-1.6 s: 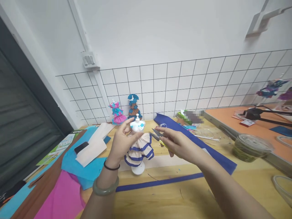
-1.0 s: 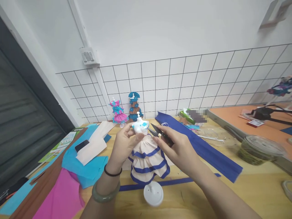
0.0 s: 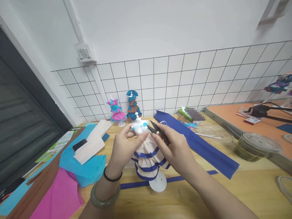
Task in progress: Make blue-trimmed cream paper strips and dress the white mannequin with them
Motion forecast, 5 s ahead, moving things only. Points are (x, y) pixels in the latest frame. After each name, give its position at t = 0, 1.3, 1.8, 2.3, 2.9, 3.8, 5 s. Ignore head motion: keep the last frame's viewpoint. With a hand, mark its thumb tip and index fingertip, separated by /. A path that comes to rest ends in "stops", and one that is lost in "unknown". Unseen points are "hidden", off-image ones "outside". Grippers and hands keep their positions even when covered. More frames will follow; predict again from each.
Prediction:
white mannequin with blue-trimmed cream skirt: (147, 152) (128, 138) (137, 144) (134, 154) (132, 161) (138, 161) (137, 173)
yellow and black thread snips: (159, 133) (155, 143) (157, 149) stops
left hand: (148, 133)/(143, 124) (128, 125)/(117, 114) (143, 134)/(138, 118) (145, 138)/(142, 123) (146, 145)/(148, 134) (152, 157)/(152, 130) (153, 156)/(153, 129)
right hand: (155, 136)/(154, 127) (154, 138)/(155, 142) (156, 134)/(151, 129) (154, 137)/(152, 139) (150, 141)/(150, 143) (154, 136)/(156, 141) (158, 150)/(155, 153)

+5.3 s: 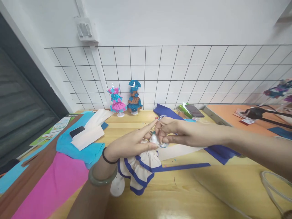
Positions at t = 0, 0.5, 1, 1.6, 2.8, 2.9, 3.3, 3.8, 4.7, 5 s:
white mannequin with blue-trimmed cream skirt: (140, 164) (144, 145) (143, 139) (143, 144) (144, 156) (144, 157) (143, 158) (145, 163) (145, 168) (146, 172)
left hand: (159, 147)/(158, 120) (154, 125)/(141, 104) (152, 125)/(133, 100) (155, 130)/(139, 102) (160, 139)/(151, 110) (161, 140)/(153, 111) (162, 142)/(153, 110) (164, 150)/(156, 115) (166, 157)/(163, 121) (169, 164)/(164, 122)
right hand: (163, 142)/(163, 148) (168, 140)/(163, 142) (166, 129)/(163, 129) (163, 124)/(159, 121) (164, 130)/(162, 129) (166, 130)/(162, 130) (174, 120)/(165, 121) (169, 141)/(163, 141) (166, 144)/(164, 144) (165, 141)/(163, 143)

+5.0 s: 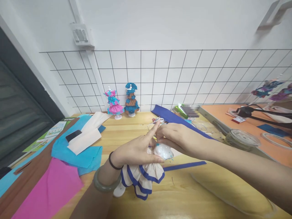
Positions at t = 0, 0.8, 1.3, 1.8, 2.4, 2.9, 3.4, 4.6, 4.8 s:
white mannequin with blue-trimmed cream skirt: (143, 172) (145, 176) (149, 176) (146, 167) (135, 148) (140, 151) (141, 149) (141, 137) (142, 138)
left hand: (165, 162)/(160, 123) (169, 173)/(161, 122) (171, 180)/(166, 127) (165, 168)/(152, 112) (149, 133)/(132, 102) (142, 123)/(129, 103) (152, 129)/(131, 102) (149, 125)/(130, 100) (149, 127)/(134, 100)
right hand: (161, 141)/(159, 143) (168, 152)/(157, 152) (163, 147)/(168, 157) (168, 143)/(173, 149) (164, 141)/(167, 149) (157, 135)/(164, 132) (158, 121)/(150, 119) (153, 119)/(149, 122) (154, 119)/(151, 123)

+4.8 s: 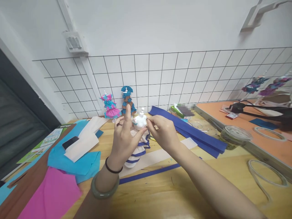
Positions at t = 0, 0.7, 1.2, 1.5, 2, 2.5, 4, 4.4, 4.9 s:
white mannequin with blue-trimmed cream skirt: (138, 141) (139, 143) (141, 143) (141, 145) (141, 150) (138, 140) (114, 127) (118, 128) (122, 129)
left hand: (145, 128)/(128, 104) (143, 126)/(120, 106) (142, 125)/(120, 106) (140, 123)/(122, 107) (141, 125)/(124, 108) (144, 126)/(120, 104) (107, 113)/(78, 102) (112, 114)/(85, 103) (120, 115)/(94, 103)
right hand: (149, 121)/(147, 125) (152, 123)/(147, 127) (153, 120)/(152, 123) (149, 121)/(144, 121) (156, 113)/(152, 117) (146, 125)/(149, 130) (166, 127)/(167, 127) (170, 125)/(169, 126) (167, 128)/(168, 126)

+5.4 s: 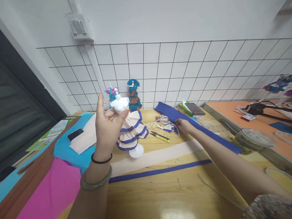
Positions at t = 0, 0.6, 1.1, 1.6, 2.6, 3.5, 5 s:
white mannequin with blue-trimmed cream skirt: (130, 127) (131, 129) (134, 130) (146, 144) (152, 147) (142, 143) (144, 145)
left hand: (128, 111)/(100, 95) (130, 113)/(105, 95) (135, 114)/(110, 96) (147, 122)/(128, 101) (142, 121)/(137, 102) (141, 124)/(126, 101) (140, 118)/(124, 100)
right hand: (179, 127)/(175, 123) (180, 130)/(177, 127) (184, 123)/(186, 129) (161, 110)/(153, 106) (156, 104)/(163, 117) (147, 124)/(147, 123) (164, 114)/(159, 109)

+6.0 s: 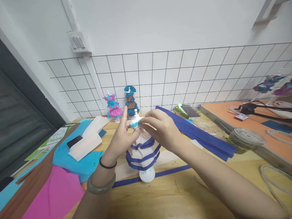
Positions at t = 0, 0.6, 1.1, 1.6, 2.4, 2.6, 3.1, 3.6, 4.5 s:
white mannequin with blue-trimmed cream skirt: (142, 148) (140, 148) (140, 149) (126, 132) (135, 141) (140, 145) (144, 148) (148, 149) (151, 147)
yellow and black thread snips: hidden hidden hidden (156, 138) (155, 122) (151, 126) (152, 126) stops
left hand: (142, 127)/(127, 106) (142, 128)/(125, 106) (143, 128)/(127, 107) (124, 119)/(103, 103) (131, 122)/(120, 109) (137, 123)/(129, 112) (141, 124)/(138, 115) (142, 126)/(129, 112) (143, 128)/(130, 113)
right hand: (144, 125)/(140, 123) (145, 126)/(141, 122) (145, 126)/(142, 126) (157, 137)/(156, 138) (155, 122)/(156, 122) (148, 131)/(151, 126) (150, 130)/(152, 126) (151, 129)/(153, 127) (151, 128)/(153, 127)

